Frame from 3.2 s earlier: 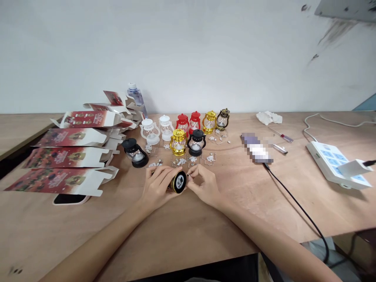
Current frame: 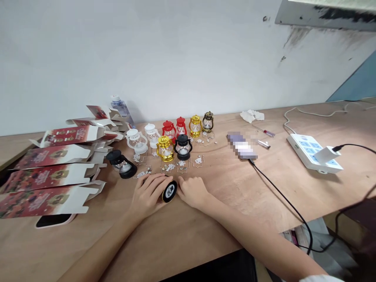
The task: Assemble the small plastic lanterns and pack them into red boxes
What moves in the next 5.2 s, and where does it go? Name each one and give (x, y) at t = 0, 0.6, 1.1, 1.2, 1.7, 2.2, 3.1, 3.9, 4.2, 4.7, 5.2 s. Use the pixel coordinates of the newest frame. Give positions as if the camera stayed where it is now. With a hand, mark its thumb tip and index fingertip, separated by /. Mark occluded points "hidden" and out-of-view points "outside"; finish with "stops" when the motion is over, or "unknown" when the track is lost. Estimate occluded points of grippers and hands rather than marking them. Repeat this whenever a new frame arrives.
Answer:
bronze plastic lantern: (162, 186) (161, 186) (162, 186) (162, 186) (162, 187) (162, 186) (157, 189) (149, 182) (159, 189) (208, 141) (201, 139)
left hand: (169, 190)/(173, 178) (169, 189)/(172, 178) (169, 191)/(174, 178) (169, 191)/(174, 178) (168, 191)/(174, 178) (169, 191)/(173, 178) (167, 192)/(169, 179) (162, 189)/(171, 186) (171, 200)/(182, 204) (170, 191)/(179, 182) (172, 194)/(180, 188)

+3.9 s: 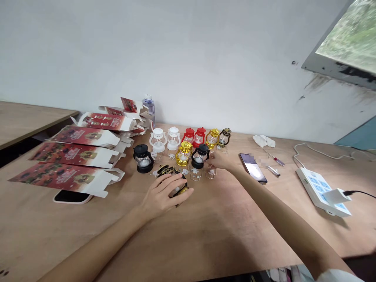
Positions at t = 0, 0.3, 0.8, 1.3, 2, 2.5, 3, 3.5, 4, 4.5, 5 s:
bronze plastic lantern: (172, 181) (182, 190) (232, 156) (220, 152) (215, 153) stops
red cardboard box: (68, 179) (68, 179) (68, 179) (68, 179) (68, 179) (68, 179) (73, 182) (74, 174) (79, 192) (83, 201) (83, 201)
left hand: (181, 190)/(193, 190) (190, 204)/(202, 210) (186, 195)/(198, 188) (185, 198)/(193, 195) (184, 202)/(192, 198) (73, 194)/(90, 169) (87, 187)/(99, 173) (92, 178)/(95, 154) (112, 195)/(123, 170) (189, 225)/(202, 207) (184, 204)/(192, 201)
right hand: (210, 163)/(210, 166) (193, 181)/(191, 176) (232, 156)/(233, 149) (218, 150)/(221, 146) (212, 153)/(216, 146) (220, 175)/(226, 165) (213, 189)/(210, 183) (211, 190)/(209, 182) (205, 190)/(198, 181) (219, 165)/(228, 157) (186, 172)/(182, 160)

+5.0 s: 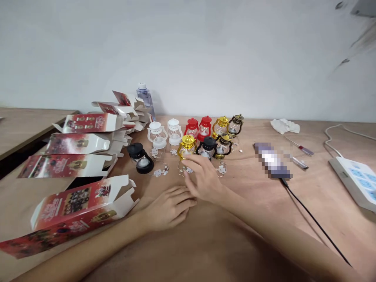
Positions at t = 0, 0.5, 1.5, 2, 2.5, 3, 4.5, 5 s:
black plastic lantern: (140, 158) (144, 158) (198, 186) (190, 190) (189, 194) (185, 195) stops
left hand: (188, 208)/(197, 204) (179, 222)/(189, 211) (166, 169)/(168, 168) (167, 165)/(167, 166) (188, 191)/(192, 193) (169, 172)/(170, 171) (194, 192)/(196, 194) (176, 172)/(178, 171)
right hand: (187, 173)/(180, 161) (135, 160)/(134, 147) (182, 199)/(188, 180) (186, 195)/(192, 182) (187, 197)/(190, 183) (188, 197)/(188, 183) stops

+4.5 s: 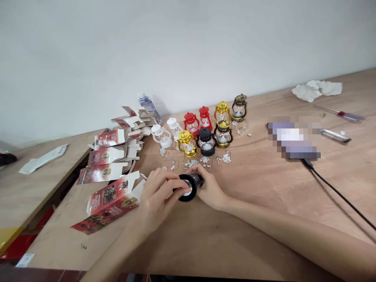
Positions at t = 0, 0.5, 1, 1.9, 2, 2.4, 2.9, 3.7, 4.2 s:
black plastic lantern: (189, 186) (187, 186) (187, 185) (188, 186) (187, 186) (188, 184) (186, 184) (191, 180) (190, 176)
left hand: (183, 185)/(184, 187) (169, 169)/(171, 167) (172, 163)/(172, 164) (177, 179)/(178, 179) (180, 183)/(184, 177) (180, 182)/(188, 185) (168, 188)/(187, 185) (171, 186)/(189, 178) (163, 180)/(176, 172)

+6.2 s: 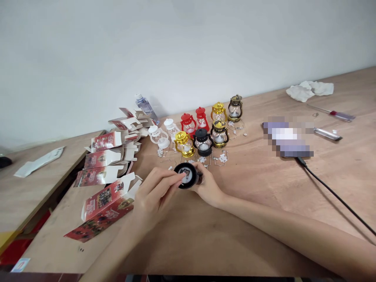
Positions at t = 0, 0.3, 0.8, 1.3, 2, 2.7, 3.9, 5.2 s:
left hand: (177, 181)/(186, 176) (183, 184)/(188, 179) (185, 180)/(188, 180) (176, 182)/(185, 179) (177, 181)/(185, 178) (179, 180)/(186, 177) (169, 167)/(172, 169) (179, 176)/(182, 178)

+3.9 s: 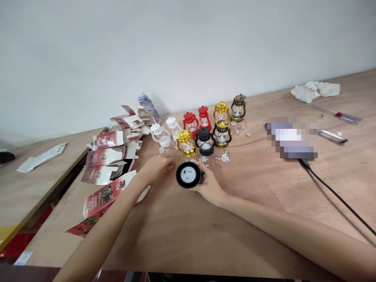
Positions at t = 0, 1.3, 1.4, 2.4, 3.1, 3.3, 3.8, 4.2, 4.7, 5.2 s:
left hand: (170, 166)/(173, 168) (182, 175)/(185, 178) (182, 176)/(185, 178) (181, 180)/(189, 181) (184, 177)/(184, 178) (181, 176)/(183, 178) (179, 175)/(182, 180) stops

